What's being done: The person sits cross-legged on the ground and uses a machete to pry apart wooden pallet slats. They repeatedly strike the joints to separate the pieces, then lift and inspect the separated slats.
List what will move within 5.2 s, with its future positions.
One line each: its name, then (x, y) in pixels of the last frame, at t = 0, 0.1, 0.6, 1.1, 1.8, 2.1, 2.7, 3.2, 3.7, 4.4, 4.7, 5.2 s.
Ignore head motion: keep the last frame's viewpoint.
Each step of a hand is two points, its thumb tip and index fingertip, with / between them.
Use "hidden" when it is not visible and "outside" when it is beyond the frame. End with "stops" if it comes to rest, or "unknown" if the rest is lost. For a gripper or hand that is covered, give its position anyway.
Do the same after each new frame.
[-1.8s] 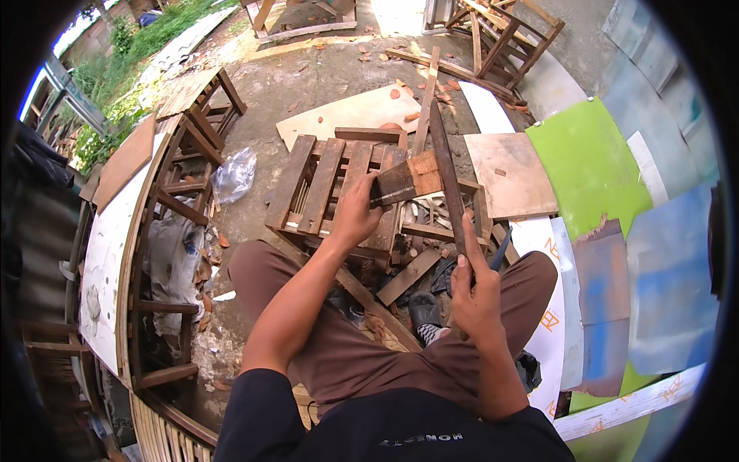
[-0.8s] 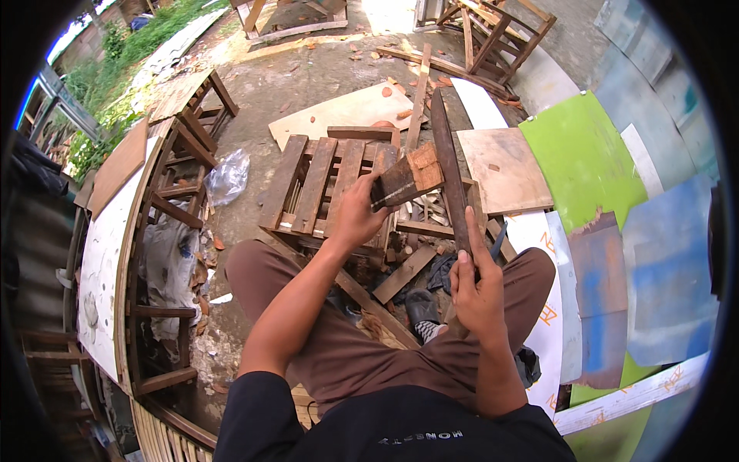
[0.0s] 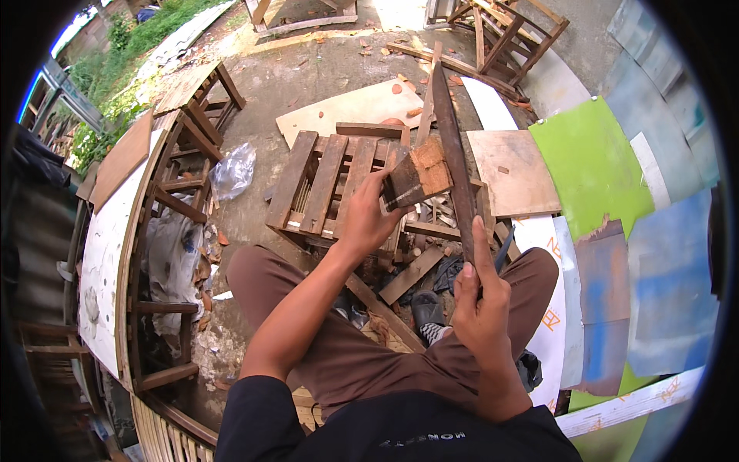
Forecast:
machete: (461, 187) (437, 189) (438, 192) (441, 192) (444, 193) (452, 204) (452, 207) (447, 204) (457, 201) (436, 193) (437, 190) (432, 195)
left hand: (411, 209)/(390, 170) (404, 217)/(388, 182) (402, 220)/(391, 185) (398, 224)/(387, 187) (404, 212)/(388, 177) (397, 208)/(384, 173) (396, 214)/(381, 180) (392, 207)/(381, 181) (402, 210)/(386, 179) (410, 222)/(393, 189) stops
right hand: (462, 269)/(467, 218) (453, 267)/(454, 217) (451, 266)/(452, 218) (454, 262)/(454, 216) (458, 264)/(458, 217) (465, 270)/(468, 223) (467, 272)/(468, 224) (452, 281)/(470, 221) (464, 277)/(474, 229) (451, 267)/(453, 225) (448, 270)/(451, 224) (448, 272)/(451, 228)

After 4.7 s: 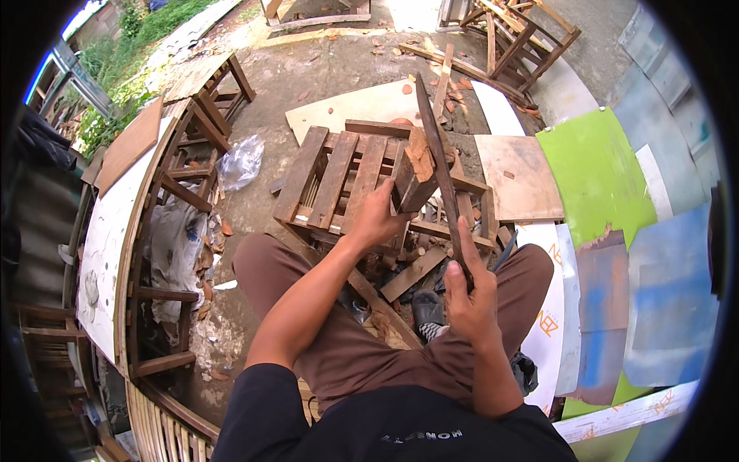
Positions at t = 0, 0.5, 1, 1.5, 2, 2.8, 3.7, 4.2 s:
machete: (446, 188) (441, 193) (448, 198) (443, 199) (455, 199) (481, 208) (476, 206) (476, 205)
left hand: (416, 216)/(402, 182) (413, 217)/(400, 183) (410, 217)/(396, 183) (406, 217)/(394, 187) (409, 215)/(395, 184) (399, 216)/(392, 174) (411, 224)/(400, 172) (415, 219)/(399, 184)
right hand: (453, 267)/(458, 223) (452, 270)/(458, 227) (452, 270)/(458, 227) (451, 274)/(456, 231) (462, 271)/(469, 227) (478, 290)/(489, 241) (484, 266)/(486, 228) (485, 263)/(487, 225)

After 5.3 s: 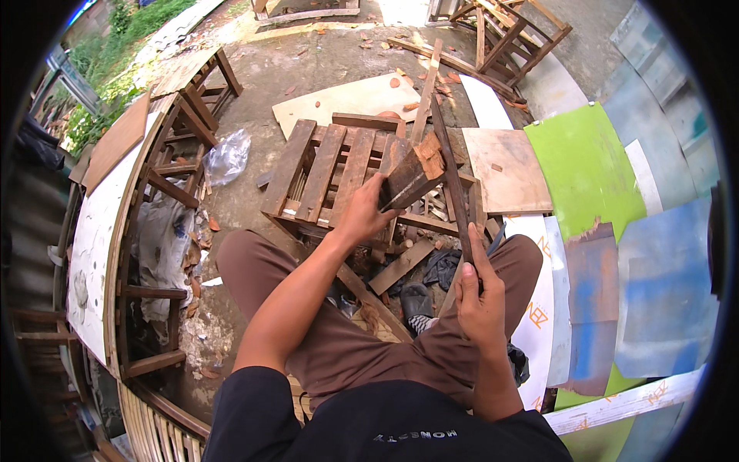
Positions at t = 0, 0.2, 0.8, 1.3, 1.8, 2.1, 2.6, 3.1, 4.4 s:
machete: (457, 196) (452, 197) (467, 189) (445, 174) (476, 165) (475, 183) (455, 214) (424, 211) (395, 212)
dark wooden slat with notched ends: (402, 182) (399, 182) (405, 183) (403, 187) (406, 189) (392, 183) (339, 206) (339, 207) (332, 213)
left hand: (402, 212)/(389, 180) (402, 211)/(388, 179) (404, 212)/(388, 183) (401, 216)/(387, 186) (404, 214)/(388, 185) (381, 203)/(383, 165) (356, 215)/(347, 178) (332, 176)/(318, 181) (315, 183)/(308, 189)
right hand: (468, 264)/(471, 225) (468, 262)/(466, 224) (475, 254)/(479, 216) (455, 230)/(457, 194) (481, 237)/(486, 198) (479, 244)/(483, 208) (454, 249)/(459, 229) (428, 243)/(412, 240) (401, 243)/(406, 224)

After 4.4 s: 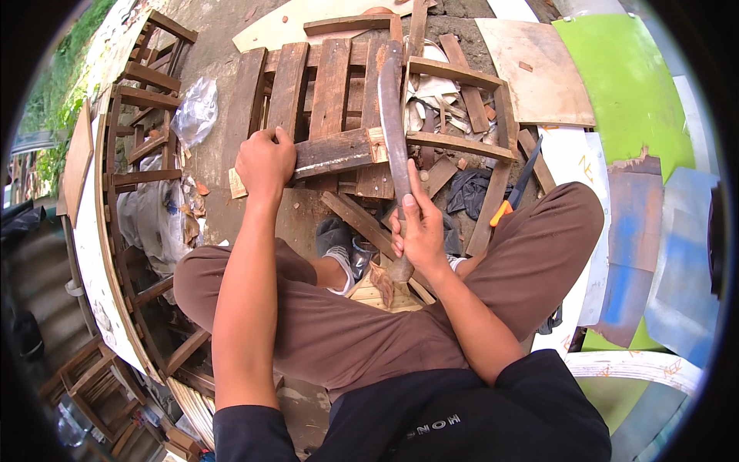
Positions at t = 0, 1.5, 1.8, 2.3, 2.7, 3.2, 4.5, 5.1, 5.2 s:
machete: (396, 148) (386, 162) (442, 159) (429, 157) (375, 169) (406, 157) (434, 155) (424, 158) (375, 170)
right hand: (409, 194)/(414, 161) (409, 192)/(412, 161) (410, 191)/(417, 160) (415, 195)/(423, 163) (390, 203)/(398, 170) (405, 196)/(418, 161) (405, 193)/(422, 160) (399, 198)/(418, 163) (383, 204)/(395, 169)

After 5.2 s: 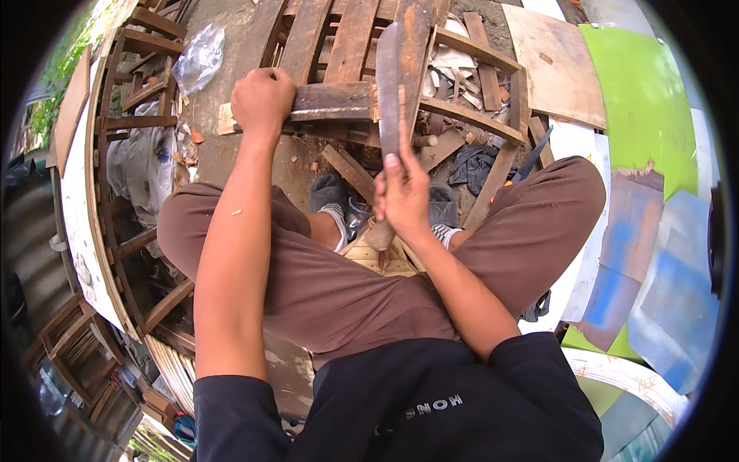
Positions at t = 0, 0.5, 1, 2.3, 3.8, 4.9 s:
machete: (389, 121) (438, 119) (463, 112) (482, 133) (427, 132) (419, 137)
dark wooden slat with notched ends: (313, 103) (312, 102) (311, 100) (313, 97) (326, 136) (328, 140)
left hand: (277, 70)/(273, 74) (276, 71)/(272, 76) (280, 62)/(273, 74) (355, 100)/(347, 67) (367, 88)/(355, 100) (365, 91)/(352, 104)
right hand: (394, 157)/(409, 124) (396, 160)/(415, 127) (449, 138)/(454, 125) (467, 151)/(455, 152) (435, 173)/(414, 195) (428, 185)/(442, 144)

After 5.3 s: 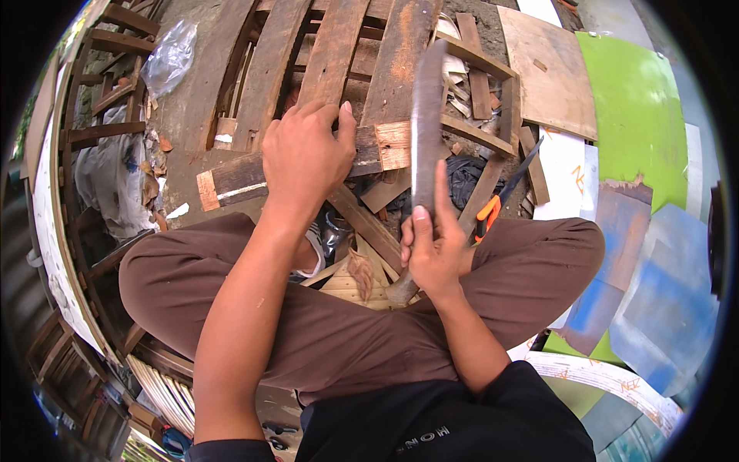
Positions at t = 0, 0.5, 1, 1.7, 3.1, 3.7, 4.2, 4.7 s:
machete: (425, 156) (400, 146) (444, 149) (391, 159) (414, 145) (392, 146) (432, 140) (455, 137)
right hand: (423, 208)/(446, 163) (410, 204)/(432, 158) (415, 201)/(441, 156) (399, 205)/(415, 157) (416, 192)/(438, 145) (406, 193)/(423, 145) (427, 185)/(448, 141) (433, 192)/(462, 150)

